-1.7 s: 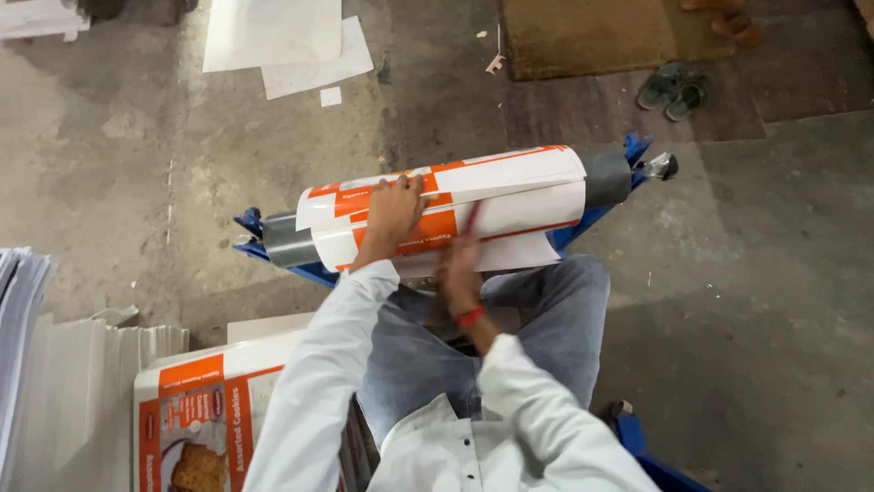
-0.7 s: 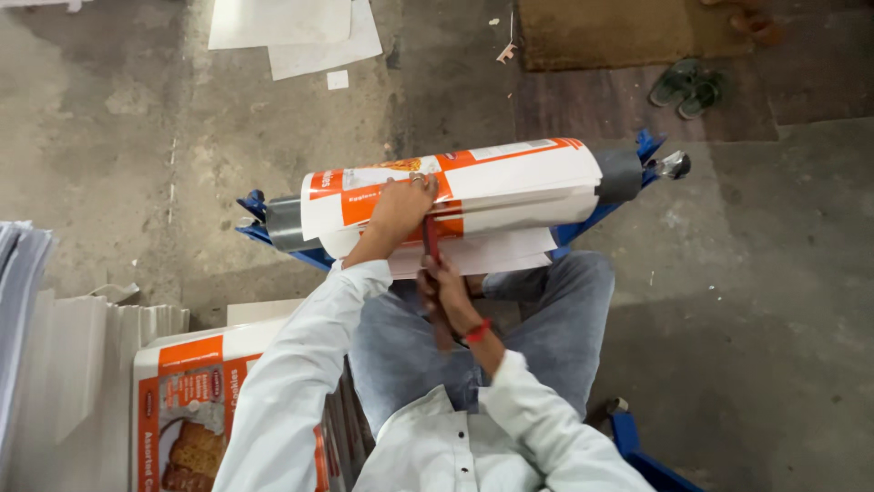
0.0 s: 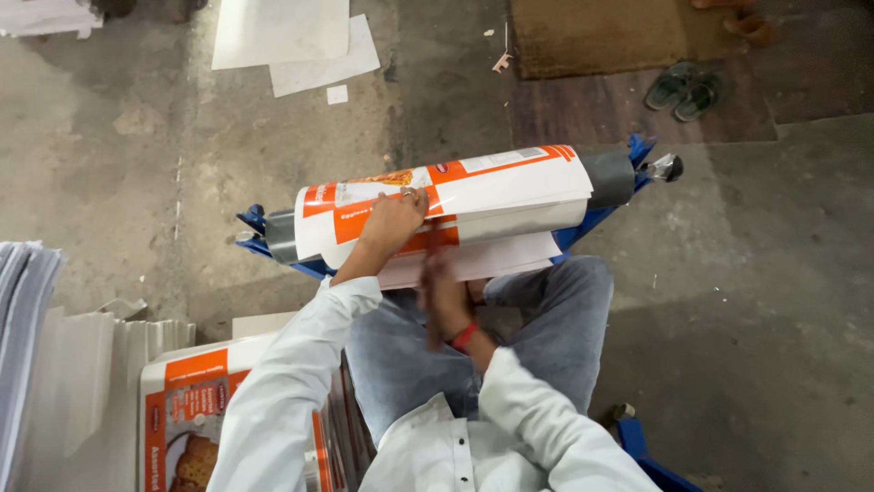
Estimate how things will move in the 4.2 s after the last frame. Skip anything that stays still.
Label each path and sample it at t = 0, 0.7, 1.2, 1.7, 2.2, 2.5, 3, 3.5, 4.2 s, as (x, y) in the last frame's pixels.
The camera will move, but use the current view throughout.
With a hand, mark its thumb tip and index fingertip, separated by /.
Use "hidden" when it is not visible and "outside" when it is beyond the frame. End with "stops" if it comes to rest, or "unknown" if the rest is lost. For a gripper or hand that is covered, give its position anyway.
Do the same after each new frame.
red knife with wooden handle: (433, 277) (442, 284) (546, 239) (520, 253) (479, 295) (553, 252) (485, 283) stops
left hand: (410, 207)/(419, 181) (419, 209)/(421, 178) (413, 200)/(420, 177) (418, 190)/(423, 170) (418, 219)/(423, 185) (419, 179)/(424, 168) (417, 189)/(422, 176) (417, 212)/(424, 188) (420, 214)/(426, 190)
right hand: (439, 242)/(430, 259) (448, 243)/(445, 261) (558, 213)/(542, 222) (526, 224)/(519, 238) (474, 246)/(469, 259) (549, 217)/(538, 231) (459, 253)/(455, 266) (496, 231)/(482, 250) (487, 239)/(480, 233)

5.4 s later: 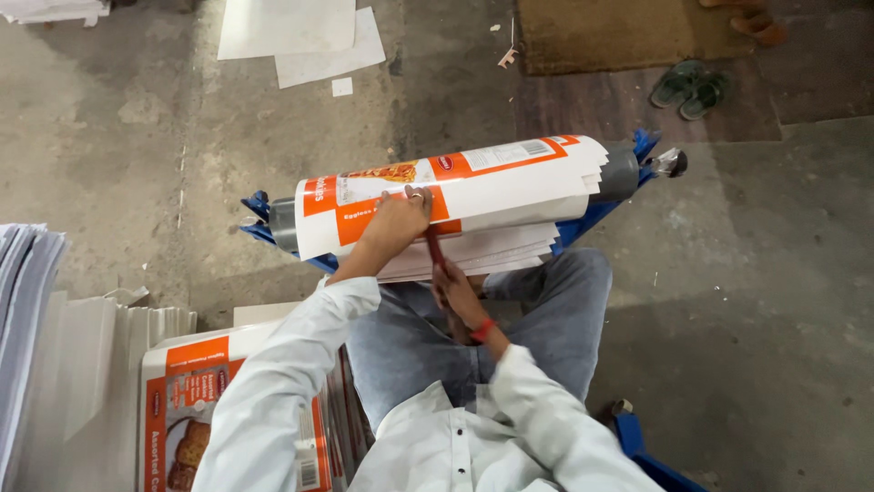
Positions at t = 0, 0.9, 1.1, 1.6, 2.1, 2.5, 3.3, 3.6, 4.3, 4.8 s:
red knife with wooden handle: (444, 279) (481, 348) stops
bunch of printed cookie-box sheets: (448, 186) (450, 241) (446, 234) (455, 234) (440, 224) (438, 235) (409, 255) (395, 268) (396, 276) (374, 239)
roll of printed sheets on grey roller: (456, 225) (496, 141) stops
left hand: (411, 209)/(419, 186) (431, 327)/(442, 298) (419, 320)/(430, 288) (296, 246)/(269, 247) (223, 291)/(293, 257) (381, 314)/(373, 296) (310, 346)/(307, 323) (275, 325)/(295, 318) (289, 320)/(312, 305) (248, 287)/(273, 266)
right hand: (429, 259)/(429, 270) (613, 207)/(597, 216) (571, 235)/(584, 231) (589, 294)/(576, 283) (570, 234)/(560, 225) (507, 324)/(506, 307) (544, 349)/(527, 371) (596, 240)/(589, 231) (521, 239)/(515, 246) (539, 231)/(540, 211)

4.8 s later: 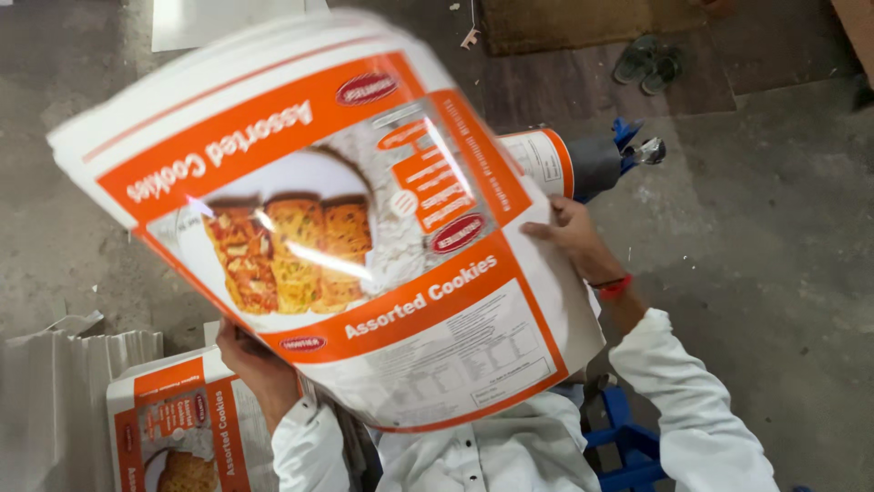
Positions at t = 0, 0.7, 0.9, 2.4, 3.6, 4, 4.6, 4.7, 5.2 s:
bunch of printed cookie-box sheets: (355, 253) (444, 216) (437, 247) (446, 235) (460, 189) (469, 216) (471, 177) (456, 179) (306, 191)
left hand: (220, 318)/(246, 291) (329, 247)/(332, 214) (328, 273)/(339, 225) (441, 320)/(445, 307) (287, 196)/(292, 191) (294, 250)/(295, 228) (350, 284)/(340, 273) (347, 277)/(329, 265) (262, 368)/(240, 370)
right hand: (527, 231)/(526, 208) (590, 216)/(581, 184) (603, 214)/(589, 188) (425, 162)/(402, 110) (592, 225)/(590, 238) (640, 219)/(639, 193) (553, 282)/(570, 267) (554, 279)/(570, 272) (487, 243)/(499, 226)

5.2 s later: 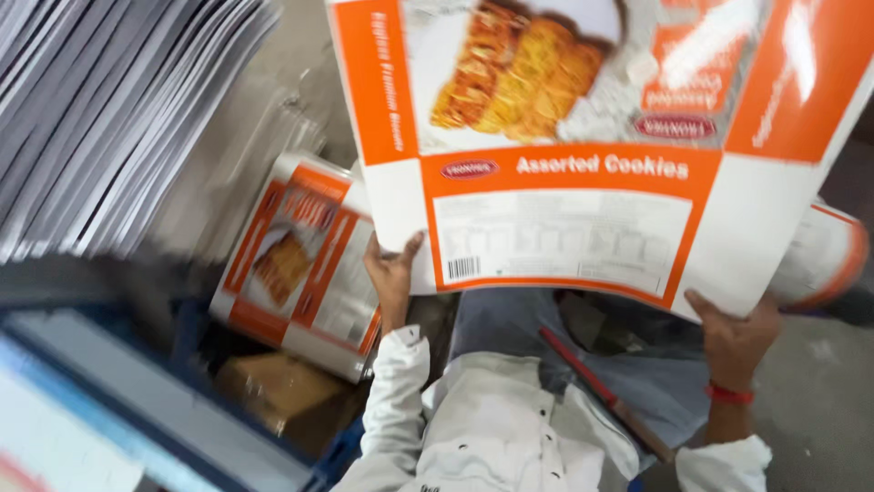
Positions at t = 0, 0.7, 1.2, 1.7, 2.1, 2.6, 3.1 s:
red knife with wooden handle: (604, 394) (604, 394) (604, 394) (604, 394) (604, 394) (619, 383) (634, 373)
bunch of printed cookie-box sheets: (574, 123) (312, 256) (311, 251) (330, 239) stops
roll of printed sheets on grey roller: (813, 257) (813, 257) (813, 257) (813, 257) (813, 257) (684, 198) (693, 200)
left hand: (419, 236)/(401, 225) (327, 330)/(320, 342) (311, 339)/(305, 352) (313, 323)/(305, 326) (535, 178)/(522, 161) (642, 139)/(626, 137) (638, 155)/(635, 132)
right hand: (691, 291)/(717, 286) (468, 255)/(460, 238) (571, 325)/(573, 320) (598, 365)/(615, 362) (605, 375)/(613, 377) (614, 379)/(608, 371) (633, 382)/(622, 395)

